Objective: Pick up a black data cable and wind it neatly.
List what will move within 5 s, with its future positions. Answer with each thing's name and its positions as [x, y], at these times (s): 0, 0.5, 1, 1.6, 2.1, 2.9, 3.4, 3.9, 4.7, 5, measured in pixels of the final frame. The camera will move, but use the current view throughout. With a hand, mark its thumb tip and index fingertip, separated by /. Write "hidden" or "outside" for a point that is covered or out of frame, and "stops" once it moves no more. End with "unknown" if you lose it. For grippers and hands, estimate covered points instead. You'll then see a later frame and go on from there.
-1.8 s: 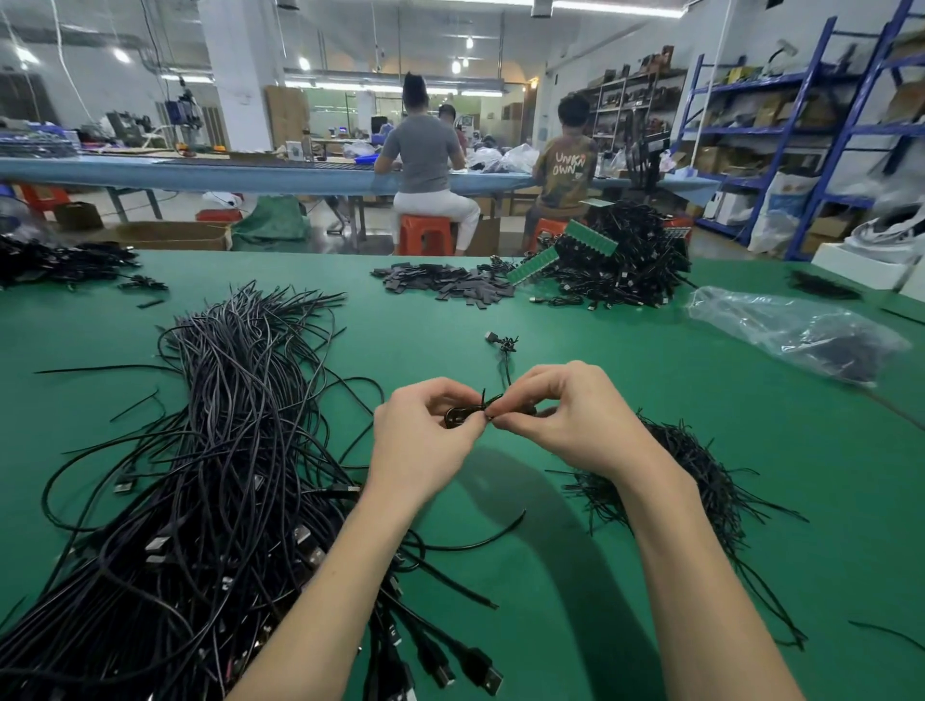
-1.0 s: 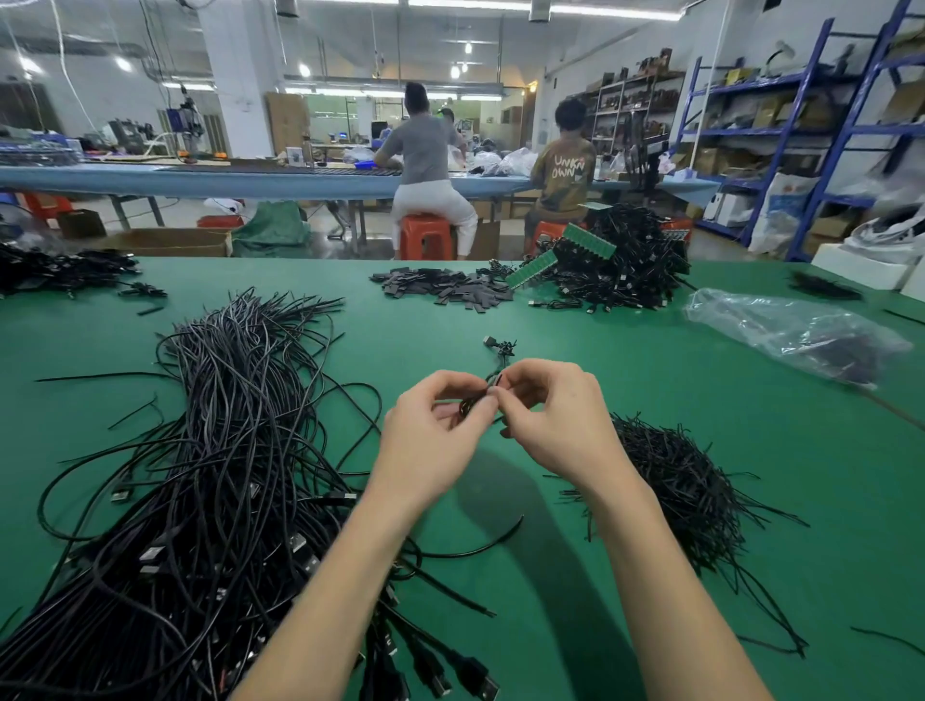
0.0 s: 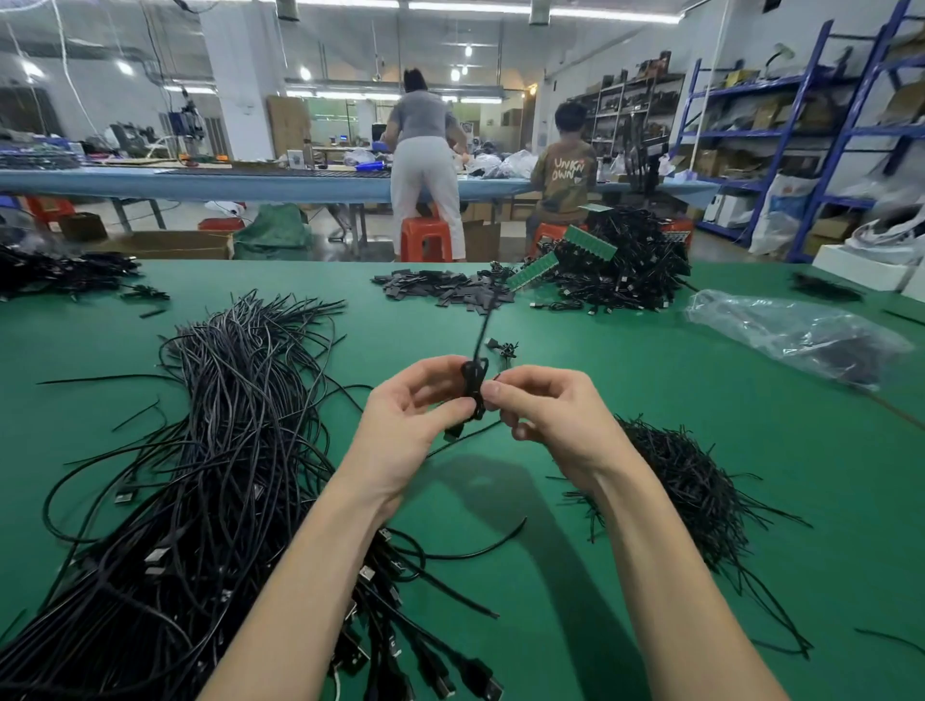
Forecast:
black USB data cable: [474, 384] [469, 398] [456, 396] [462, 396] [453, 405] [458, 399] [469, 370] [461, 368] [481, 361] [489, 363]
black USB data cable: hidden hidden hidden hidden hidden hidden [406, 459] [406, 459] [473, 431] [459, 437]
left hand: [475, 408]/[475, 369] [466, 399]/[479, 386] [460, 393]/[459, 376] [465, 401]/[463, 366] [457, 404]/[454, 383] [455, 409]/[459, 383] [482, 453]/[475, 366] [520, 456]/[551, 391] [488, 466]/[470, 439] [467, 449]/[443, 433]
right hand: [484, 393]/[487, 396] [479, 388]/[482, 390] [481, 417]/[477, 374] [466, 405]/[462, 413] [463, 414]/[463, 406] [458, 418]/[462, 421] [481, 382]/[473, 392] [476, 365]/[467, 363] [478, 384]/[489, 372] [440, 408]/[434, 413]

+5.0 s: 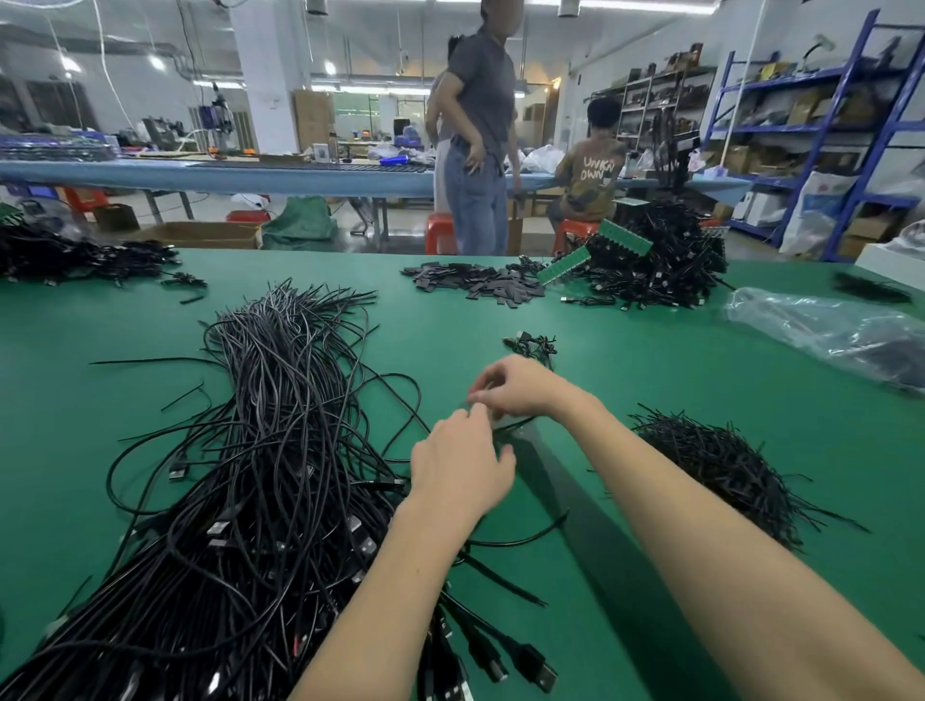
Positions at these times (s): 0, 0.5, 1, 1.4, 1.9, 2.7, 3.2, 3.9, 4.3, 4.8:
black USB data cable: [503, 426] [485, 439] [486, 404] [491, 443] [482, 446] [524, 385] [614, 347] [522, 443] [521, 459] [530, 416]
left hand: [509, 439]/[484, 423] [447, 451]/[437, 431] [458, 408]/[451, 395] [409, 439]/[437, 436] [428, 422]/[429, 437] [518, 312]/[526, 343] [484, 222]/[482, 230] [469, 304]/[497, 329] [499, 330]/[536, 355] [549, 354]/[598, 414]
right hand: [478, 398]/[472, 403] [527, 430]/[520, 437] [516, 391]/[519, 374] [423, 513]/[409, 490] [441, 505]/[432, 499] [530, 423]/[480, 410] [644, 382]/[623, 380] [632, 406]/[622, 412] [508, 460]/[510, 475] [568, 393]/[575, 405]

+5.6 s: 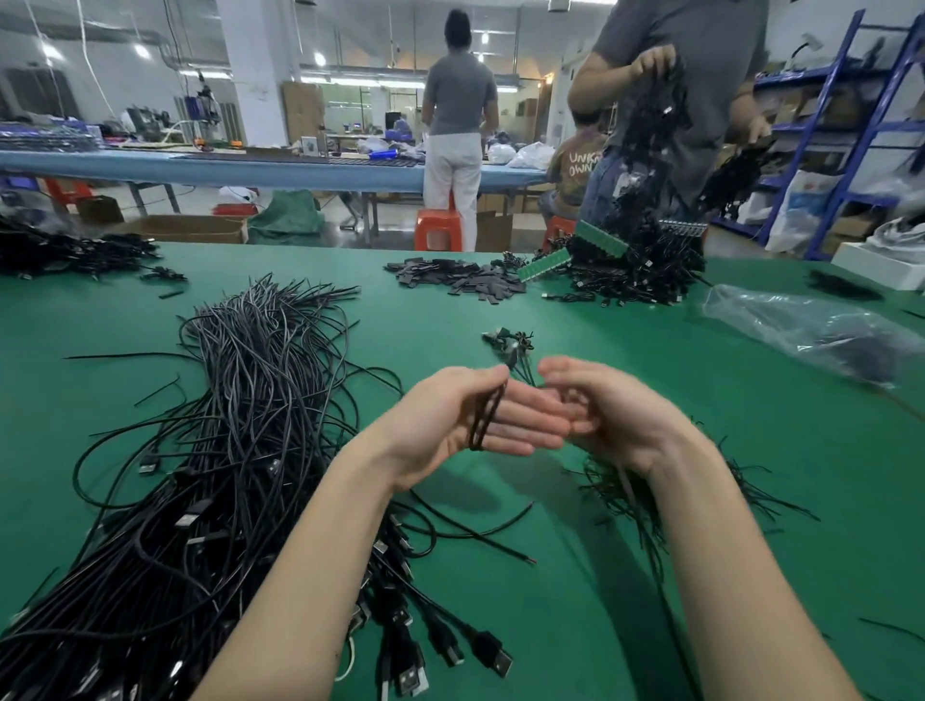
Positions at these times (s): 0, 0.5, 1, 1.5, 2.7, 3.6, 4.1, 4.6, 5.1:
black USB data cable: [484, 415] [455, 373] [488, 415] [451, 369] [492, 363] [506, 367] [507, 378] [515, 374] [498, 369]
left hand: [504, 363]/[558, 408] [447, 317]/[510, 325] [500, 375]/[542, 419] [434, 328]/[485, 335] [477, 345]/[482, 376] [493, 378]/[502, 371] [501, 386]/[537, 370] [502, 378]/[501, 383] [482, 380]/[481, 380]
right hand: [537, 388]/[537, 375] [496, 451]/[498, 451] [538, 394]/[534, 376] [487, 385]/[473, 378] [498, 355]/[497, 348] [498, 338]/[497, 342] [487, 359]/[498, 367] [519, 350]/[518, 378] [580, 460]/[572, 450]

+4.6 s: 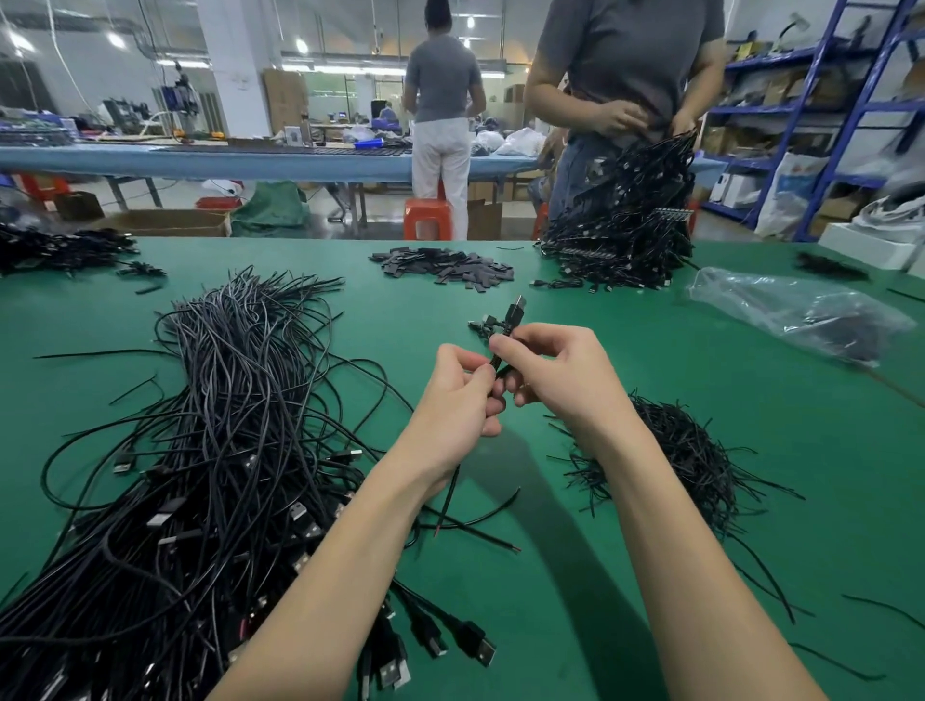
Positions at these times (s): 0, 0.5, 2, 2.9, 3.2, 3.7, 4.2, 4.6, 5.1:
black USB data cable: [497, 361] [480, 357] [471, 353] [472, 388] [458, 373] [452, 365] [462, 369] [488, 368] [483, 377]
black twist tie: hidden hidden [446, 349] [482, 376] [474, 367] [468, 352] [472, 355] [493, 367] [483, 373]
left hand: [485, 365]/[483, 370] [464, 368]/[462, 368] [452, 345]/[452, 364] [486, 391]/[475, 389] [472, 375]/[474, 366] [462, 359]/[466, 351] [462, 353]/[463, 339] [469, 369]/[486, 371] [469, 370]/[473, 356]
right hand: [500, 337]/[501, 365] [567, 447]/[559, 437] [485, 361]/[488, 357] [489, 381]/[493, 379] [484, 382]/[479, 379] [472, 347]/[473, 354] [483, 349]/[482, 354] [489, 364]/[490, 364] [490, 374]/[494, 379]

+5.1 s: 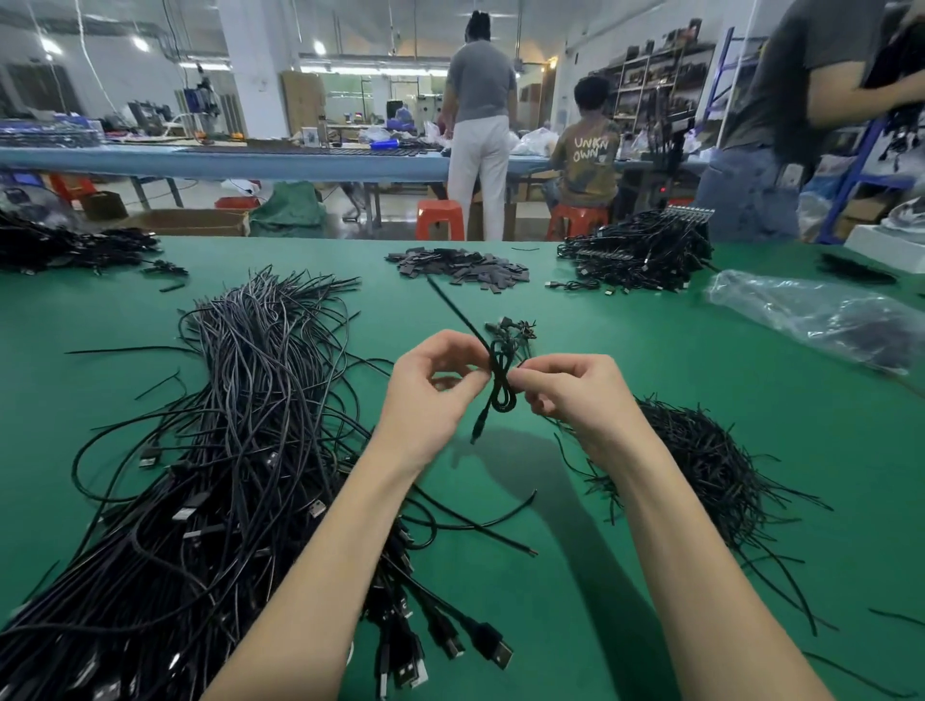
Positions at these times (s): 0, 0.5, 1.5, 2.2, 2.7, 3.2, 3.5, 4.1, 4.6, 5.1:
black USB data cable: [500, 379] [479, 378] [473, 379] [476, 393] [465, 367] [489, 363] [490, 335] [494, 341] stops
black twist tie: [500, 374] [487, 375] [483, 373] [484, 390] [479, 370] hidden hidden hidden hidden hidden
left hand: [486, 371]/[491, 358] [484, 377]/[471, 356] [483, 366]/[469, 351] [484, 376]/[475, 368] [468, 358]/[451, 356] [496, 408]/[479, 396] [501, 436]/[484, 430] [500, 447]/[486, 444] [464, 413]/[477, 413] [467, 367]/[467, 381]
right hand: [507, 375]/[511, 380] [494, 374]/[496, 376] [480, 377]/[481, 378] [486, 392]/[490, 386] [467, 395]/[477, 383] [493, 376]/[502, 378] [501, 344]/[500, 335] [503, 345]/[495, 342] [479, 452]/[477, 455] [397, 478]/[377, 453]

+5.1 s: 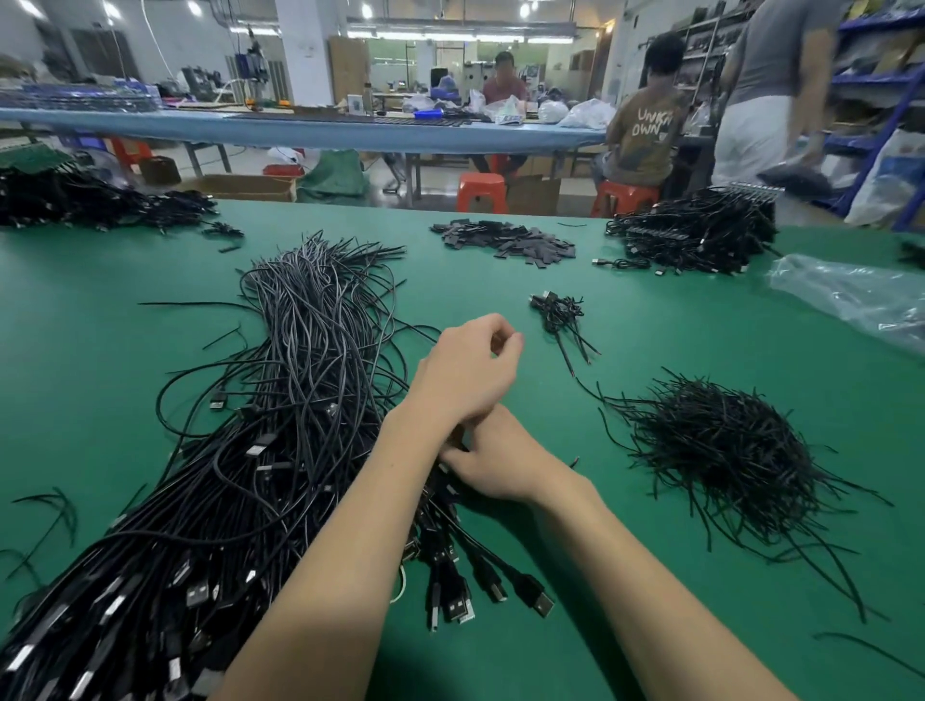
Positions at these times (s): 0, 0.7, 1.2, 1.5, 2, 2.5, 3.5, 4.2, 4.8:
black USB data cable: [460, 434] [506, 363] [531, 300] [602, 285] [508, 295] [538, 325] [555, 378] [535, 338] [551, 380]
left hand: [519, 334]/[517, 348] [508, 343]/[496, 380] [523, 308]/[494, 351] [594, 289]/[570, 344] [503, 250]/[531, 268] [466, 251]/[479, 258] [587, 331]/[635, 382] [528, 274]/[588, 281] [568, 342]/[604, 385]
right hand: [443, 437]/[425, 412] [534, 357]/[523, 363] [538, 349]/[525, 322] [517, 380]/[501, 351] [487, 388]/[472, 363] [548, 344]/[561, 397] [618, 326]/[618, 326] [567, 448]/[557, 435] [608, 306]/[601, 325]

